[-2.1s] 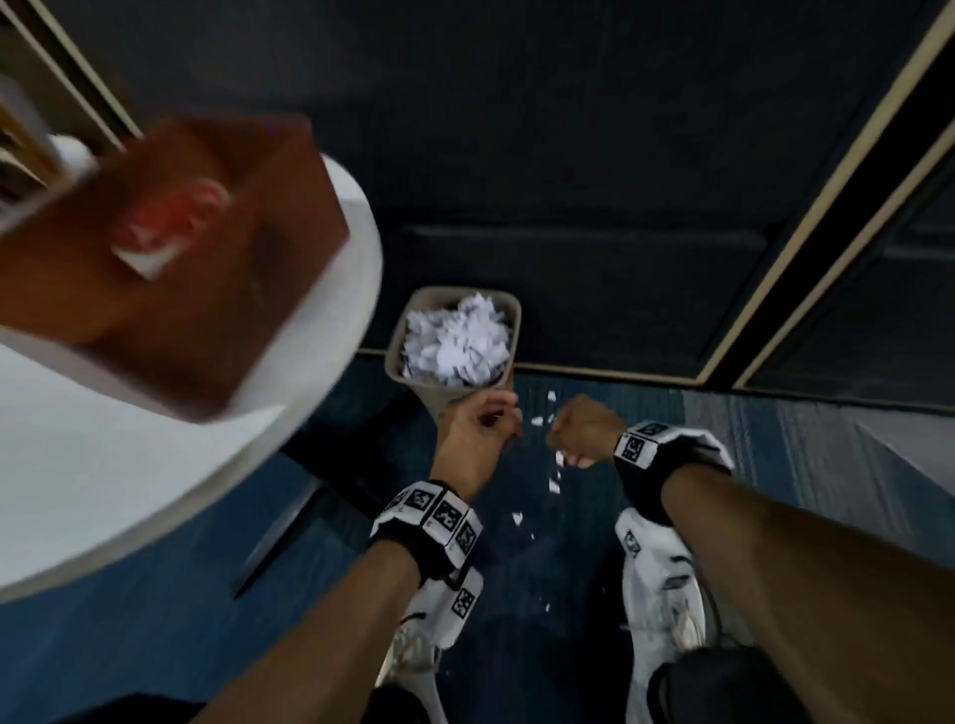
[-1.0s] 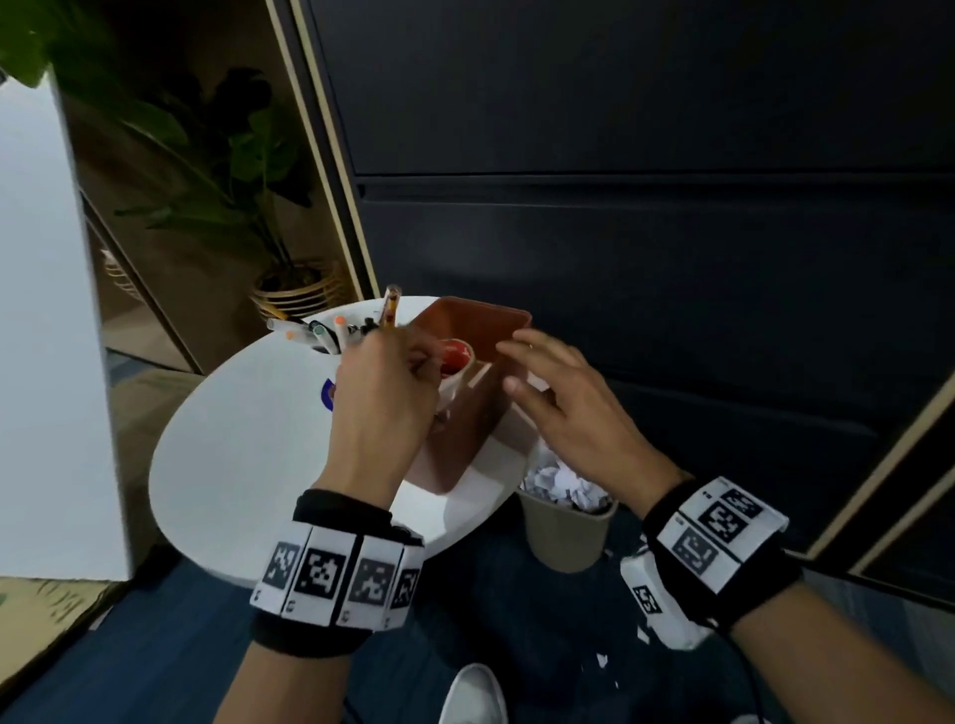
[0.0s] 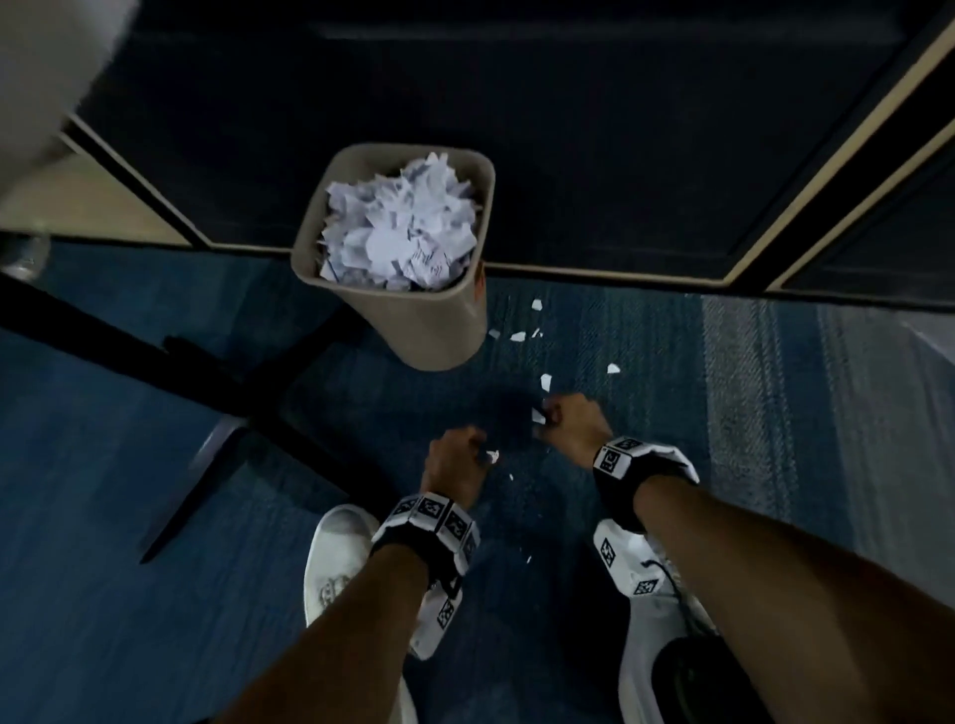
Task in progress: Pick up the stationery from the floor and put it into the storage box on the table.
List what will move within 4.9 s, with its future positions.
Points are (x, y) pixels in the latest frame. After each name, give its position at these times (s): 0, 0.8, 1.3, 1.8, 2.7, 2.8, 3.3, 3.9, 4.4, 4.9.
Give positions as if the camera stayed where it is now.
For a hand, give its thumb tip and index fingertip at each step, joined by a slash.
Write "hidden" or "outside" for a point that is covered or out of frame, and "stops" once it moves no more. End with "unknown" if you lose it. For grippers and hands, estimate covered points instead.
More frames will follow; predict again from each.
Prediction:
white paper scrap: (546, 382) (546, 382) (546, 382) (546, 382) (541, 367) (542, 363) (530, 355) hidden hidden hidden
white paper scrap: (492, 455) (492, 455) (523, 467) (528, 463) hidden hidden hidden hidden hidden hidden
left hand: (493, 462)/(488, 448) (514, 484)/(507, 458) (509, 477)/(515, 481) (531, 483)/(529, 470) (511, 487)/(517, 486) (515, 496)/(522, 494) (506, 490)/(515, 484) (424, 169)/(442, 176) (385, 158)/(404, 158) (534, 359)/(541, 359)
right hand: (535, 434)/(545, 425) (541, 410)/(548, 394) (569, 399)/(560, 399) (556, 386)/(553, 394) (545, 369)/(546, 367) (544, 366)/(544, 363) (540, 362)/(538, 362) (475, 154)/(482, 155) (494, 144)/(489, 150) (616, 363)/(626, 356)

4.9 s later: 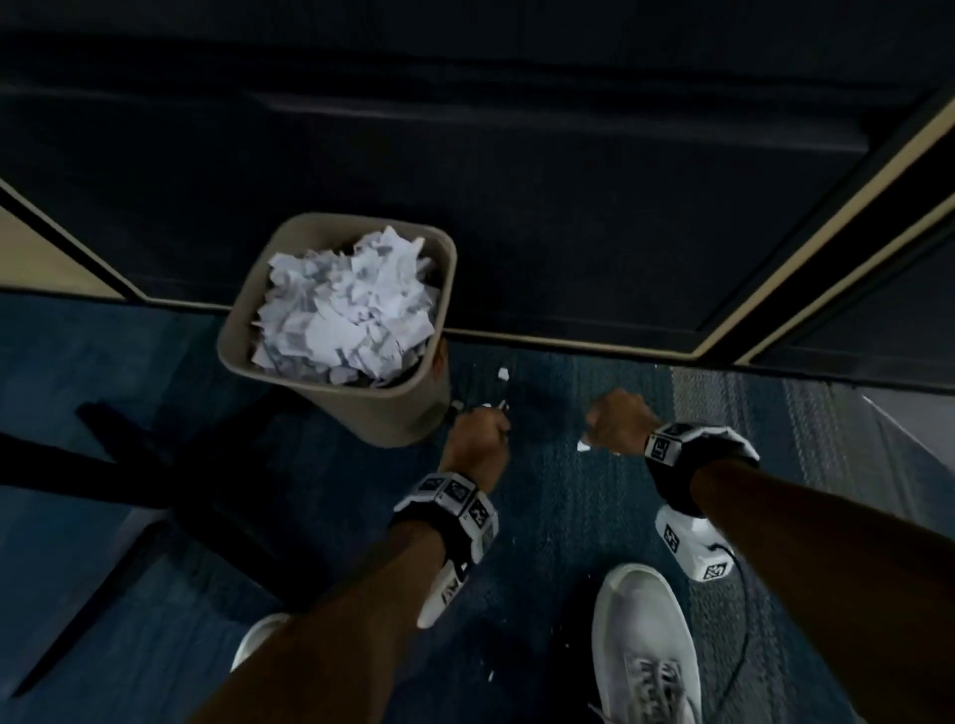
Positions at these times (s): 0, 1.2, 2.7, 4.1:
white paper scrap: (486, 406) hidden hidden (316, 339)
left hand: (497, 438)/(504, 437) (498, 397)/(501, 393) (461, 449)/(463, 440) (347, 350)/(351, 354)
right hand: (583, 442)/(594, 434) (510, 372)/(510, 386) (520, 413)/(508, 407) (440, 297)/(429, 309)

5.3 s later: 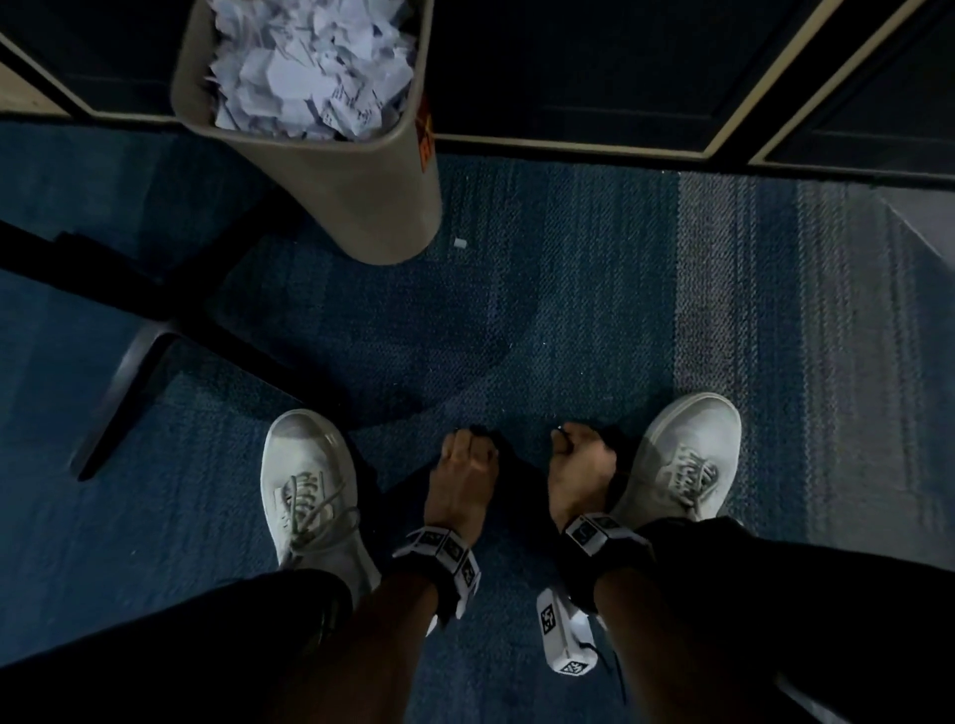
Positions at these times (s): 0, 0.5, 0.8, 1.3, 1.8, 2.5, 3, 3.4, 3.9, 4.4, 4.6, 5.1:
left hand: (490, 451)/(486, 454) (475, 452)/(475, 447) (477, 453)/(479, 455) (492, 414)/(494, 414) (486, 366)/(481, 375) outside/(244, 25) (404, 233)/(406, 248) (472, 426)/(483, 420) (493, 420)/(494, 416) (430, 335)/(441, 337) (372, 180)/(381, 177) (333, 48)/(335, 60)
right hand: (562, 438)/(559, 438) (578, 428)/(565, 423) (590, 392)/(576, 392) (585, 375)/(583, 380) (571, 295)/(578, 310) outside/(328, 8) (448, 105)/(455, 135) (522, 450)/(526, 443) (524, 454)/(527, 425) (557, 362)/(532, 353) (533, 218)/(512, 208) (488, 96)/(474, 95)

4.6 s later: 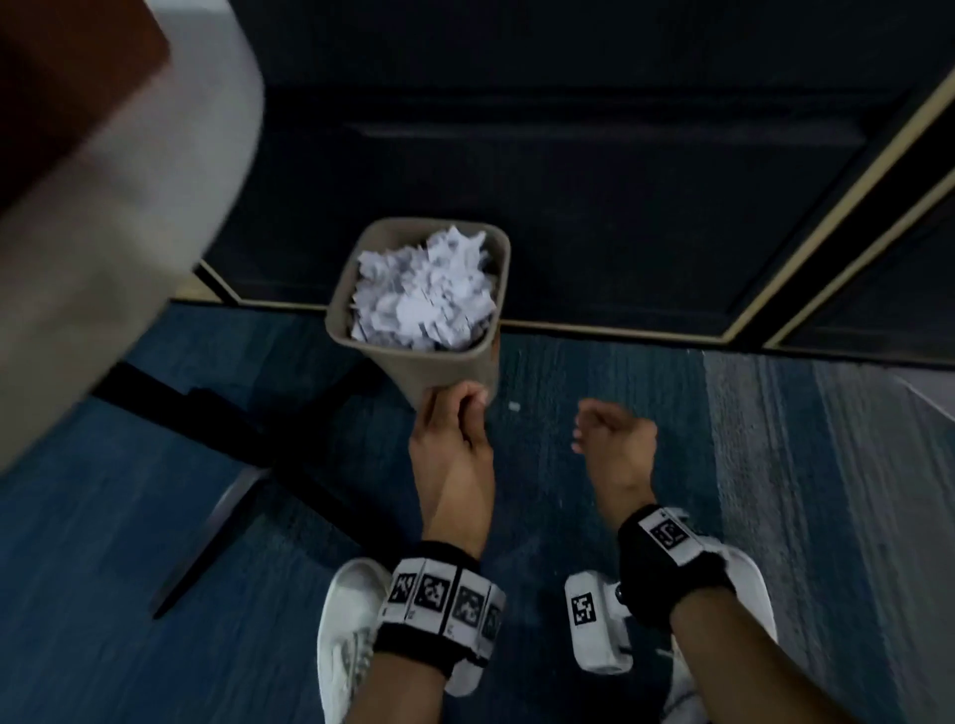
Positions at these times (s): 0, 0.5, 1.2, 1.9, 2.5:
small grey-white stationery piece: (513, 406) (513, 406) (510, 405) (583, 331) hidden
left hand: (468, 389)/(474, 386) (451, 308)/(451, 313) (499, 456)/(498, 424) (535, 365)/(551, 373) unknown
right hand: (584, 406)/(568, 400) (548, 319)/(538, 320) (512, 406)/(514, 402) (601, 319)/(594, 325) unknown

